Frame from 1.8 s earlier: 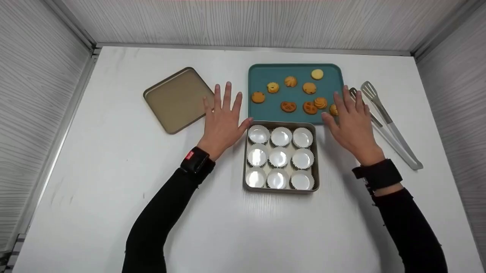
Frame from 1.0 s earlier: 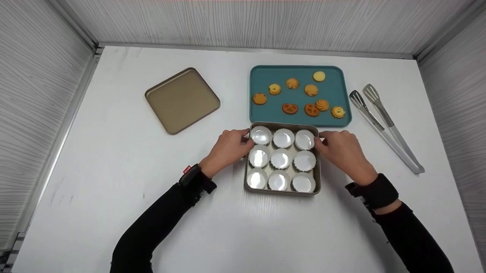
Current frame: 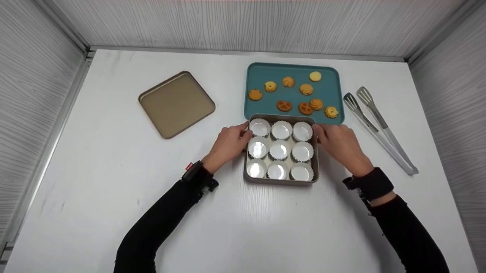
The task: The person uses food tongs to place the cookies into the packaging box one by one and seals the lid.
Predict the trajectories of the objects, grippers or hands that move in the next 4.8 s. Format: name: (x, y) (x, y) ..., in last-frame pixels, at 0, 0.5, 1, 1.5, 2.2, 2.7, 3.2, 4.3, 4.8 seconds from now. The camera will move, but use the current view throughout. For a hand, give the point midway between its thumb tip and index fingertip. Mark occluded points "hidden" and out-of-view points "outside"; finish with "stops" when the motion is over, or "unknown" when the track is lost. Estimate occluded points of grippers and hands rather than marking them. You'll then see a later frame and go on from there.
metal food tongs: (381, 132) (381, 132) (379, 129) (379, 130) (381, 121) (360, 126) (356, 126) (354, 127) (343, 125)
round ridged golden cookie: (317, 104) (317, 104) (317, 104) (317, 104) (317, 104) (317, 104) (317, 104) (320, 101) (305, 97)
right hand: (315, 128) (359, 112) (372, 121) (372, 127) (372, 114) (352, 120) (347, 120) (343, 121) (334, 121)

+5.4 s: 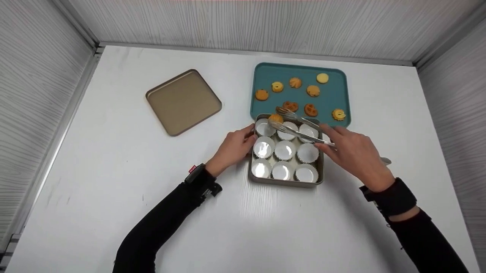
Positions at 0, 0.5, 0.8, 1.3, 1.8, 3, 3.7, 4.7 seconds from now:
metal food tongs: (327, 139) (315, 139) (313, 139) (325, 132) (353, 128) (350, 128) (350, 127) (356, 129)
round ridged golden cookie: (276, 119) (267, 124) (265, 126) (264, 130) stops
brown pretzel-shaped cookie: (311, 110) (311, 110) (311, 110) (311, 110) (311, 110) (313, 106) (318, 104) (318, 100)
right hand: (314, 133) (303, 135) (300, 135) (316, 127) (344, 122) stops

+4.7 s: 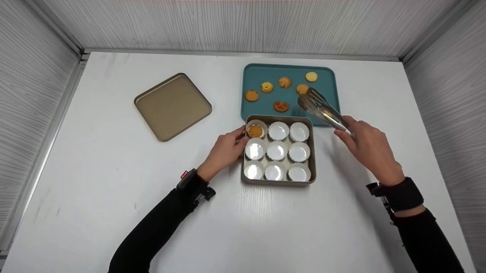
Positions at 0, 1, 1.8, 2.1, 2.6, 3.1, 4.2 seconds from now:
metal food tongs: (345, 127) (331, 142) (325, 143) (325, 143) (328, 128) (328, 113) (334, 115)
brown pretzel-shaped cookie: (308, 99) (283, 124) (279, 128) (277, 132) stops
brown pretzel-shaped cookie: (281, 106) (281, 106) (281, 106) (281, 106) (281, 106) (281, 106) (291, 103)
right hand: (334, 122) (319, 138) (313, 140) (313, 139) (319, 124) (317, 110) (323, 113)

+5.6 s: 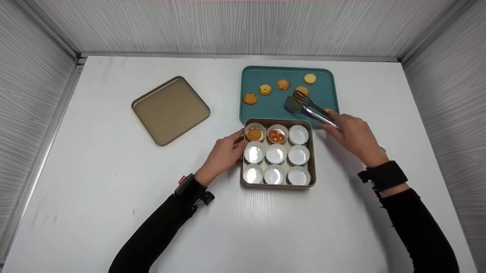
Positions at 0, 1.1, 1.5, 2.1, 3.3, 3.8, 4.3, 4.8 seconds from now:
metal food tongs: (333, 122) (354, 137) (354, 144) (352, 142) (354, 125) (371, 134) (374, 136) (365, 133)
brown pretzel-shaped cookie: (295, 102) (305, 118) (303, 129) (300, 132) (296, 137) stops
right hand: (322, 116) (340, 134) (340, 141) (338, 139) (343, 119) (359, 127) (362, 130) (352, 128)

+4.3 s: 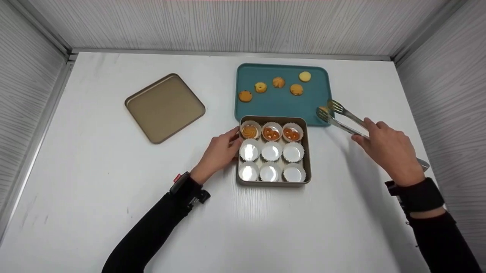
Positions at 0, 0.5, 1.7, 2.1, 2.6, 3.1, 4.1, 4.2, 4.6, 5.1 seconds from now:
metal food tongs: (368, 133) (359, 131) (352, 131) (351, 130) (352, 128) (350, 129) (321, 145) (319, 147) (310, 153) (304, 155)
yellow swirl ring cookie: (323, 111) (317, 110) (315, 108) (315, 108) (316, 105) (314, 101) (273, 122) (269, 126) (258, 142) (253, 148)
right hand: (356, 128) (347, 126) (339, 126) (338, 127) (340, 124) (340, 125) (310, 141) (307, 143) (298, 151) (290, 154)

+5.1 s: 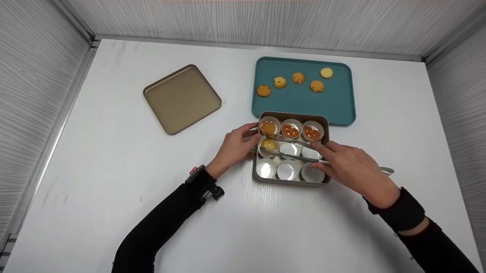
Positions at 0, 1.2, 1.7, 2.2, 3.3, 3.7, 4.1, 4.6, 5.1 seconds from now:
metal food tongs: (323, 155) (345, 128) (350, 112) (341, 102) (333, 98) (332, 97) (334, 101) (340, 108) (343, 114)
golden flower-shaped cookie: (298, 77) (298, 77) (298, 77) (298, 77) (298, 77) (298, 76) (298, 81) (297, 92) (298, 91)
right hand: (308, 153) (335, 120) (343, 105) (333, 96) (328, 93) (325, 93) (327, 97) (331, 104) (335, 109)

